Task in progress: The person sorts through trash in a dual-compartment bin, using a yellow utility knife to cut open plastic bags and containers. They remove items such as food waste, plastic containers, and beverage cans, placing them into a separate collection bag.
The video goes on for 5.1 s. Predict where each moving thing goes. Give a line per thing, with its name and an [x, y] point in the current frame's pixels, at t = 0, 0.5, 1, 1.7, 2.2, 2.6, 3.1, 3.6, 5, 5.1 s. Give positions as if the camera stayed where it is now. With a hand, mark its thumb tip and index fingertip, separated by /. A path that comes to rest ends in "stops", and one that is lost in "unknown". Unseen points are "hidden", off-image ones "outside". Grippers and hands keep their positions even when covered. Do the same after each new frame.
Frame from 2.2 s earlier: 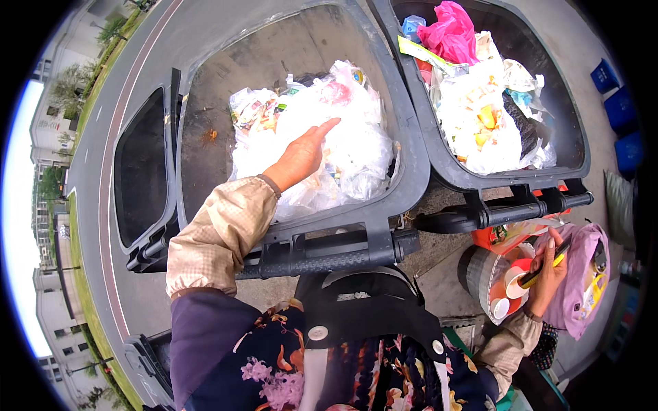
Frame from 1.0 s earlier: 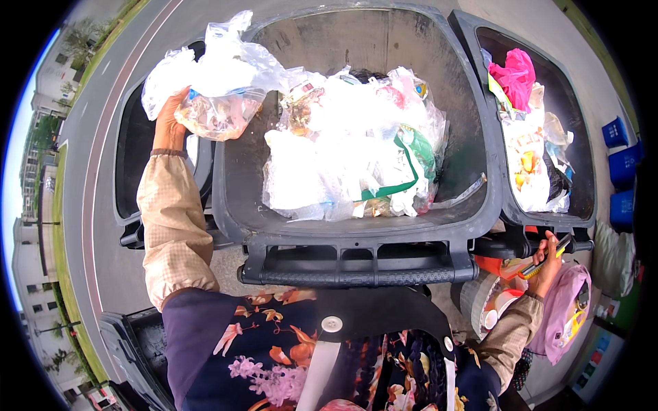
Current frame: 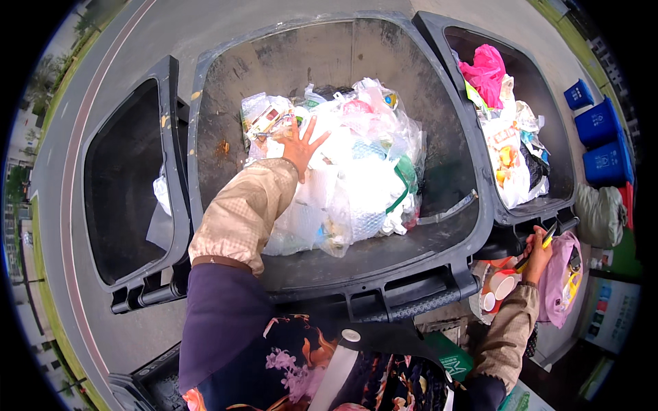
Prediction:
yellow utility knife: [539, 247] [535, 240] [537, 230] [540, 231] [537, 235] [538, 235] [540, 234] [537, 228] [495, 307] [495, 321]
bunch of plastic wrap with blue-edged bag: [300, 206] [303, 198] [220, 91] [164, 192] hidden hidden hidden hidden hidden hidden
crumpled white bubble wrap: hidden hidden [306, 209] [306, 209] [351, 171] [354, 145] [334, 143] [287, 127] hidden hidden
left hand: [298, 183]/[331, 139] [301, 169]/[313, 156] [166, 92]/[158, 76] [265, 200]/[253, 151] [340, 162]/[343, 146] [381, 200]/[378, 154] [323, 148]/[317, 138] [277, 131]/[278, 120] [240, 176]/[243, 171] [257, 178]/[260, 175]
right hand: [539, 229]/[535, 227] [533, 220]/[529, 221] [530, 215]/[527, 217] [531, 219]/[528, 220] [529, 222]/[526, 224] [530, 223]/[527, 224] [531, 222]/[528, 224] [525, 209]/[522, 205] [508, 304]/[504, 306] [507, 307]/[501, 310]

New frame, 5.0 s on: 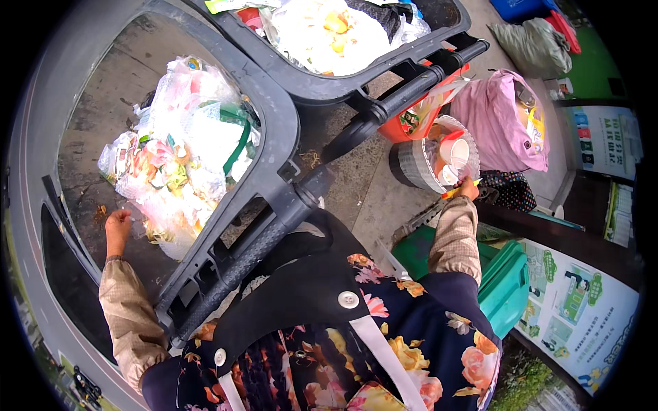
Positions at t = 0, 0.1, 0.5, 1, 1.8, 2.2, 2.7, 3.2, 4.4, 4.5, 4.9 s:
yellow utility knife: [459, 189] [469, 203] [460, 197] [459, 156] [443, 103] [289, 84] [299, 37] [485, 187] [427, 91] stops
white plastic tray: hidden hidden hidden hidden [127, 184] [192, 95] [248, 31] [501, 145] hidden hidden hidden
green and white plastic bag: [236, 139] [236, 139] [236, 139] [236, 139] [236, 139] [236, 139] [236, 139] [236, 139] [249, 131] [246, 138] [148, 145]
left hand: [128, 212]/[129, 207] [143, 203]/[145, 198] [172, 178]/[174, 174] [191, 177]/[189, 181] [110, 189]/[109, 187] [148, 105]/[155, 88] [157, 71]/[164, 20] [166, 147]/[163, 132] [233, 143]/[240, 116] [230, 146]/[236, 123] [138, 151]/[133, 139]
right hand: [472, 180]/[469, 184] [476, 183]/[470, 188] [459, 175]/[455, 177] [452, 134]/[450, 126] [418, 85]/[415, 75] [266, 99]/[264, 41] [288, 39]/[294, 32] [505, 171]/[501, 172] [410, 71]/[403, 72] [409, 68]/[403, 70] [413, 66]/[406, 67]

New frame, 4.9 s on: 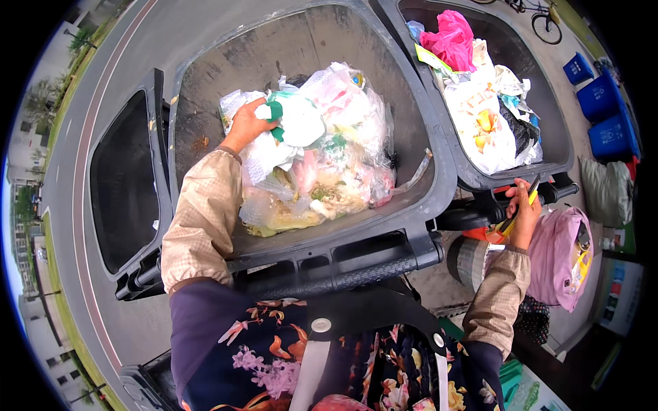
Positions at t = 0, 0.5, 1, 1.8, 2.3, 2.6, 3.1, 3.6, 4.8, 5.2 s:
yellow utility knife: [524, 203] [527, 202] [527, 203] [526, 204] [534, 196] [539, 188] [539, 184] [537, 191] [524, 175] [527, 179]
green and white plastic bag: [283, 123] [146, 132] [144, 222] [144, 222] [144, 222] [144, 222] [144, 222] [144, 222] [144, 222] hidden
bubble wrap sheet: hidden [257, 196] [257, 196] [235, 146] [136, 188] [156, 182] hidden hidden hidden hidden
bubble wrap strip: hidden [138, 197] [135, 260] [135, 260] [135, 260] [128, 272] [88, 216] [141, 109] [112, 247] [145, 112]
left hand: [275, 123]/[275, 109] [107, 162]/[117, 146] [122, 210]/[106, 206] [222, 135]/[219, 131] [128, 208]/[109, 205] [123, 253]/[105, 254] [108, 196]/[101, 194] [157, 117]/[161, 105] [135, 221]/[139, 214] [145, 117]/[140, 98]
right hand: [523, 183]/[517, 180] [523, 181]/[519, 178] [524, 181]/[519, 178] [525, 183]/[521, 179] [529, 177]/[525, 171] [531, 176]/[528, 172] [530, 176]/[528, 175] [528, 183]/[528, 184] [515, 169]/[515, 170] [518, 175]/[519, 176]

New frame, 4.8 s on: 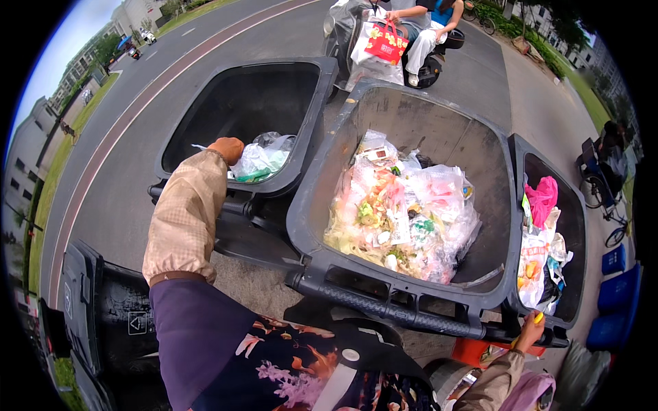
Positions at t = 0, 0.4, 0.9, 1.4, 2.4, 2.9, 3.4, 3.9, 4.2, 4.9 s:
bubble wrap strip: [211, 151] [337, 88] [357, 96] [337, 127] [304, 186] [256, 166] [234, 165] hidden hidden hidden
left hand: [236, 153]/[243, 152] [317, 89]/[325, 72] [337, 111]/[356, 105] [316, 142]/[337, 134] [279, 189]/[308, 189] [246, 164]/[264, 154] [222, 158]/[212, 134] [381, 170]/[389, 161] [438, 223]/[460, 217] [412, 212]/[412, 212]

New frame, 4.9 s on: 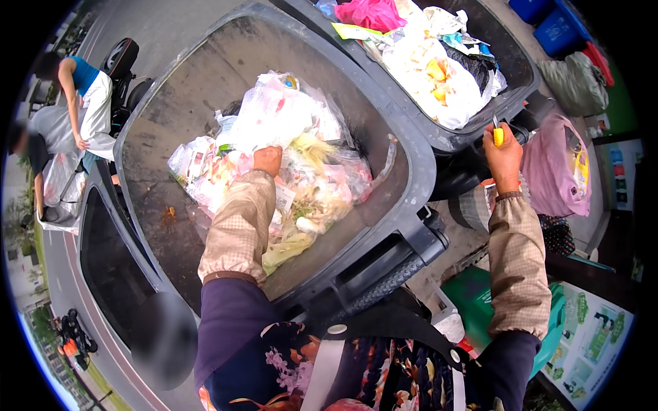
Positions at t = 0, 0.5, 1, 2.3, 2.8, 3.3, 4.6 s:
yellow utility knife: [498, 135] [499, 136] [494, 130] [454, 248] [412, 279] [410, 288] [397, 327]
bunch of clear plastic bags with husks: [329, 170] [329, 170] [338, 177] [83, 198] [84, 278] [162, 307] [161, 282]
red and white floral tote bag: [159, 251] [159, 251] [159, 251] [159, 251] [159, 251] [159, 251] [180, 219]
left hand: [275, 155]/[276, 155] [339, 170]/[340, 126] [331, 157]/[336, 145] [72, 198]/[70, 192] [65, 306]/[63, 299] [164, 312]/[152, 299] [202, 232]/[200, 234]
right hand: [485, 130]/[493, 133] [485, 134]/[492, 134] [484, 129]/[495, 127] [433, 228]/[436, 207] [396, 254]/[395, 248] [400, 260]/[401, 251] [384, 303]/[390, 296]

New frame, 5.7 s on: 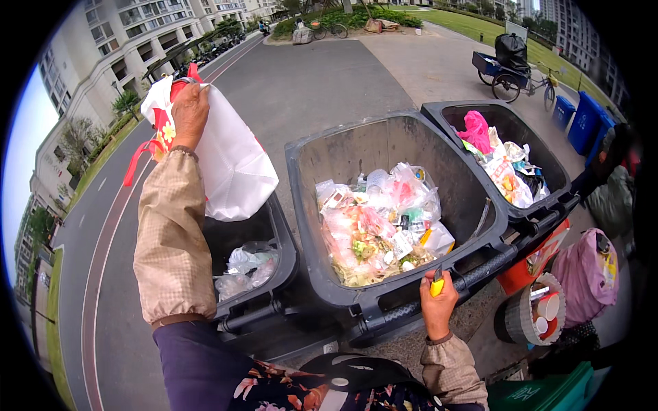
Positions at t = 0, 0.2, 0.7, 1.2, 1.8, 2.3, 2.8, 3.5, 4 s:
yellow utility knife: [437, 285] [419, 279] [427, 290] [509, 230] [449, 183] [484, 176] [522, 171] [533, 181] [532, 189]
red and white floral tote bag: [216, 149] [252, 116] [419, 207] [412, 198] [417, 180] stops
red food container with clear lid: hidden hidden [444, 222] [413, 190] [424, 178] [432, 134] [490, 143] [512, 166] [517, 165]
left hand: [206, 87]/[201, 91] [283, 67]/[281, 64] [413, 251]/[410, 249] [398, 191]/[381, 182] [432, 192]/[413, 176] [411, 129]/[408, 142] [480, 163]/[472, 142] [517, 163]/[501, 161] [511, 168]/[504, 163]
right hand: [426, 280]/[432, 277] [408, 277]/[415, 273] [414, 291]/[416, 286] [495, 223]/[490, 219] [432, 157]/[429, 162] [472, 156]/[460, 161] [517, 141]/[508, 149] [527, 163]/[523, 162] [522, 173]/[522, 174]

